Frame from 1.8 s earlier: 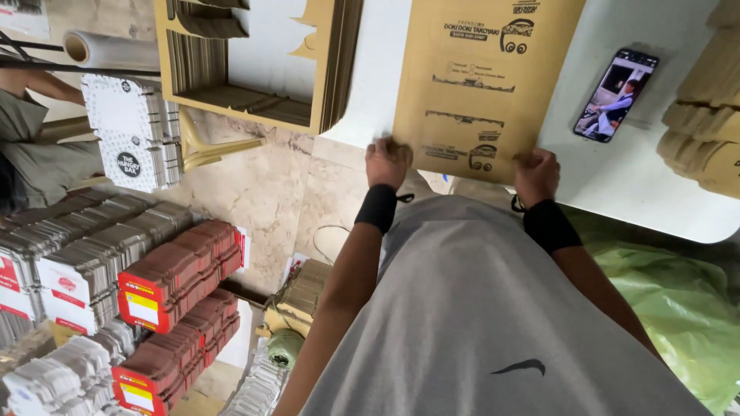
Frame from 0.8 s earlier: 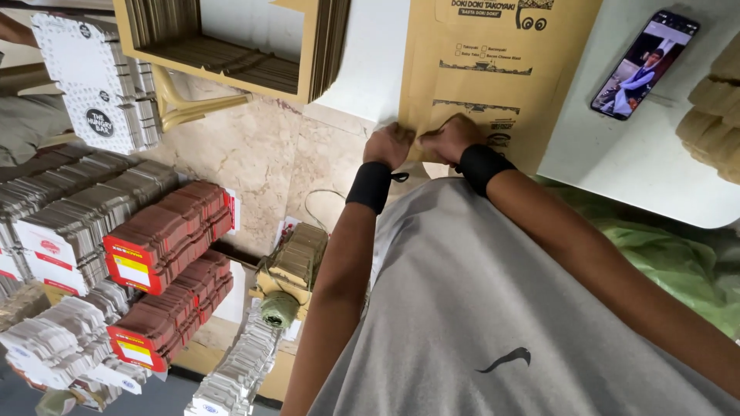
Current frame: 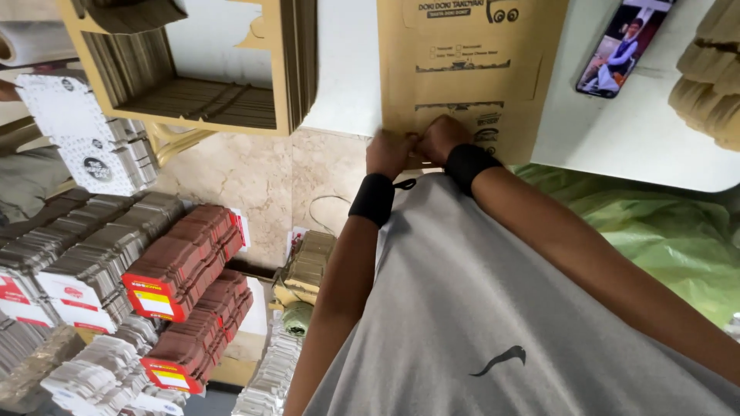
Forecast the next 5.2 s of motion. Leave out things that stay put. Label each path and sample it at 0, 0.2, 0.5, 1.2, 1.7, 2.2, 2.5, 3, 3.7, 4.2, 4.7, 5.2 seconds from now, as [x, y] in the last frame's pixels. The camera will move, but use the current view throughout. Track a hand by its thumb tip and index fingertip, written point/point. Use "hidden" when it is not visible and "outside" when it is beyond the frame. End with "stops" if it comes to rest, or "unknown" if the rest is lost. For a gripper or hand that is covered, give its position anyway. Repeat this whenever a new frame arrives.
large printed brown cardboard sheets: [468, 64] [463, 59] [467, 62] [465, 66] [464, 59] [464, 45] [464, 35] [459, 42] [463, 57] [456, 61] [459, 59] [462, 58]
left hand: [419, 139]/[404, 140] [411, 136]/[398, 141] [415, 135]/[394, 138] [397, 105]/[383, 102] [401, 86]/[386, 95] [391, 83]/[387, 95] [390, 82]/[382, 98] [389, 92]/[380, 98] [390, 98]/[380, 99] [398, 105]/[386, 102] [394, 116]/[383, 109] [414, 97]/[399, 91]
right hand: [415, 142]/[425, 151] [406, 137]/[422, 151] [409, 145]/[423, 155] [433, 132]/[437, 149] [404, 100]/[416, 118] [387, 86]/[413, 109] [385, 82]/[413, 103] [397, 90]/[411, 107] [393, 121]/[412, 139] [402, 130]/[412, 142] [406, 128]/[413, 143] [411, 122]/[414, 128]

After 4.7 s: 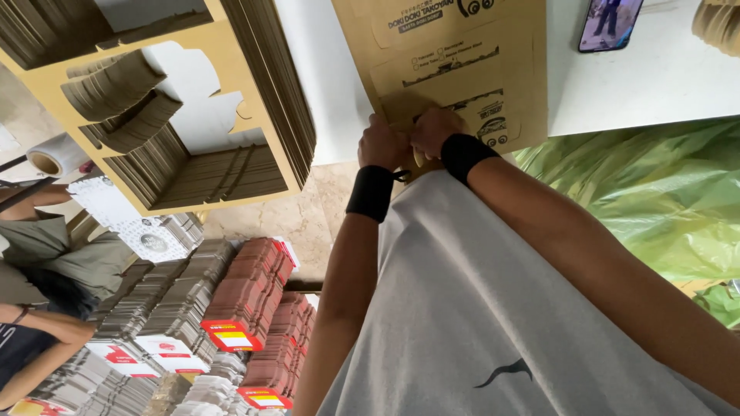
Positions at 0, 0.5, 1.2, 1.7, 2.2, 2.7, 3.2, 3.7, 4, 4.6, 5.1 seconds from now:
large printed brown cardboard sheets: [446, 58] [449, 58] [442, 50] [432, 57] [435, 54] [426, 48] [423, 48] [423, 48] [421, 44] [422, 48] [423, 52]
left hand: [397, 134]/[384, 130] [411, 117]/[394, 114] [393, 138]/[380, 132] [391, 143]/[370, 135] [508, 95]/[474, 42] [503, 107]/[456, 39] [502, 127]/[465, 59] [499, 134]/[472, 65] [476, 151]/[477, 82] [473, 150]/[476, 80] [480, 150]/[474, 80]
right hand: [412, 140]/[424, 153] [416, 132]/[421, 137] [514, 105]/[533, 113] [503, 117]/[510, 120] [501, 116]/[527, 135] [515, 128]/[512, 117] [512, 127]/[513, 128] [494, 148]/[493, 158] [487, 153]/[495, 152] [503, 144]/[498, 146] [509, 147]/[499, 152]

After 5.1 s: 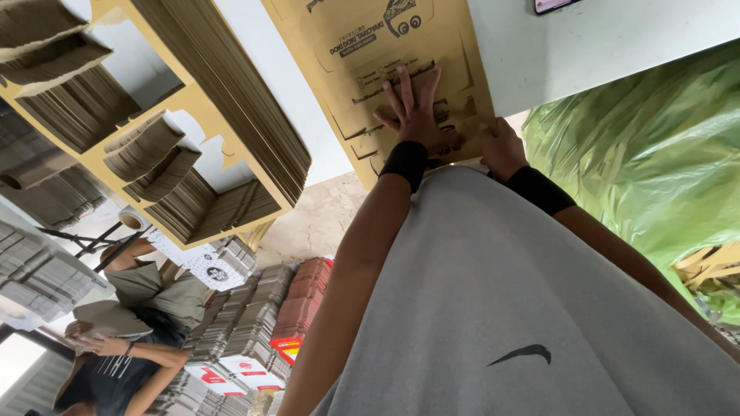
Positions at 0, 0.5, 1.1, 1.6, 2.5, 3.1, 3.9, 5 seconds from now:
large printed brown cardboard sheets: [379, 58] [377, 59] [379, 58] [385, 63] [392, 58] [391, 65] [399, 66] [397, 58]
left hand: [463, 136]/[436, 70] [463, 133]/[436, 70] [450, 132]/[434, 68] [465, 136]/[434, 65] [477, 103]/[417, 46] [464, 104]/[414, 52] [459, 106]/[418, 52] [448, 107]/[417, 48]
right hand: [483, 126]/[480, 133] [478, 131]/[483, 147] [473, 120]/[465, 124] [462, 116]/[466, 137] [465, 91]/[488, 105] [472, 99]/[482, 108] [479, 81]/[469, 104] [486, 84]/[493, 100]

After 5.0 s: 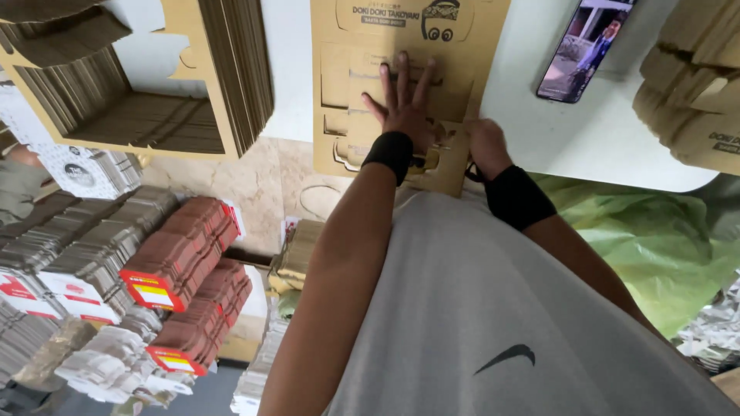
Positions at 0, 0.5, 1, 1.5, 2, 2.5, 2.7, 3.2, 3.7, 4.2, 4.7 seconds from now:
large printed brown cardboard sheets: [405, 58] [404, 56] [396, 54] [397, 62] [400, 57] [400, 45] [402, 37] [402, 31] [410, 27] [416, 24] [409, 5]
left hand: [428, 129]/[429, 61] [417, 128]/[421, 72] [450, 106]/[401, 21] [459, 98]/[401, 30] [460, 93]/[402, 33] [446, 78]/[403, 31] [454, 99]/[402, 31] [430, 74]/[333, 32] [390, 91]/[340, 26] [397, 80]/[345, 23] [440, 69]/[341, 30]
right hand: [467, 126]/[466, 144] [481, 45]/[493, 56] [475, 48]/[481, 65] [469, 66]/[483, 80] [468, 70]/[486, 86] [447, 73]/[458, 68] [469, 59]/[474, 68] [467, 43]/[444, 67] [438, 75]/[437, 57] [455, 65]/[449, 52] [467, 43]/[461, 40]

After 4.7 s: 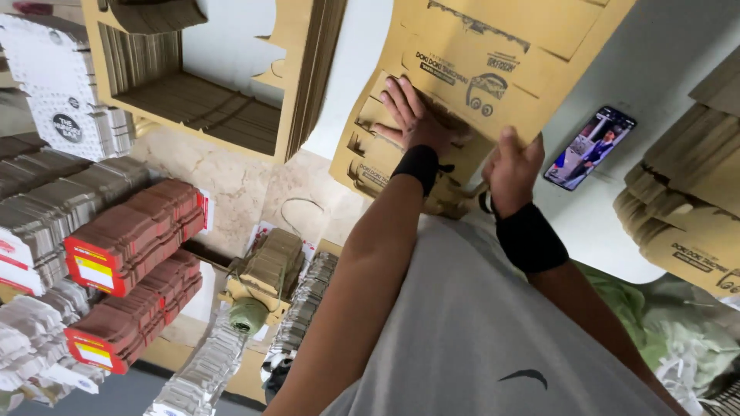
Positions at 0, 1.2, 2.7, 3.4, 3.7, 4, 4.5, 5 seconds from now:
large printed brown cardboard sheets: [465, 83] [469, 73] [478, 85] [464, 95] [462, 103] [461, 108] [459, 125] [461, 118]
bunch of die-cut brown takoyaki box blanks: hidden hidden [457, 157] [416, 148] [423, 158] [428, 157] [410, 161] [402, 172]
left hand: [470, 136]/[398, 82] [395, 80]/[374, 47] [420, 68]/[402, 60] [380, 178]/[356, 159] [385, 180]/[368, 165] [331, 149]/[347, 153] [403, 183]/[391, 177] [380, 197]/[381, 184]
right hand: [508, 128]/[503, 124] [516, 112]/[511, 125] [407, 110]/[407, 137] [405, 112]/[405, 133] [404, 217]/[409, 192] [415, 211]/[420, 202] [440, 187]/[441, 193] [447, 175]/[449, 186]

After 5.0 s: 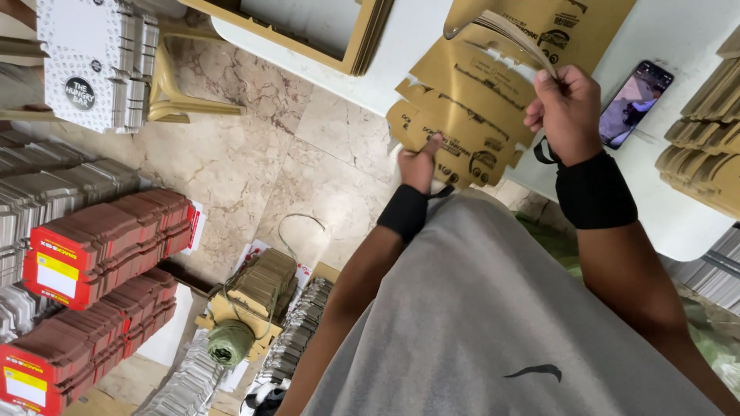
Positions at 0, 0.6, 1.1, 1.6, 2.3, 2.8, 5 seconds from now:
large printed brown cardboard sheets: [543, 29] [523, 43] [547, 35] [635, 35] [635, 35] [635, 35] [569, 14]
bunch of die-cut brown takoyaki box blanks: [465, 110] [373, 186] [375, 174] [535, 171] [523, 156] [552, 164] outside
left hand: [441, 136]/[436, 130] [349, 226]/[343, 226] [310, 223]/[293, 222] [374, 177]/[348, 185] [396, 180]/[392, 148] [406, 160]/[404, 126] [495, 137]/[511, 139]
right hand: [539, 72]/[538, 88] [472, 147]/[476, 147] [462, 145]/[466, 122] [544, 167]/[545, 177] [527, 201]/[554, 144] [558, 208]/[579, 148] outside

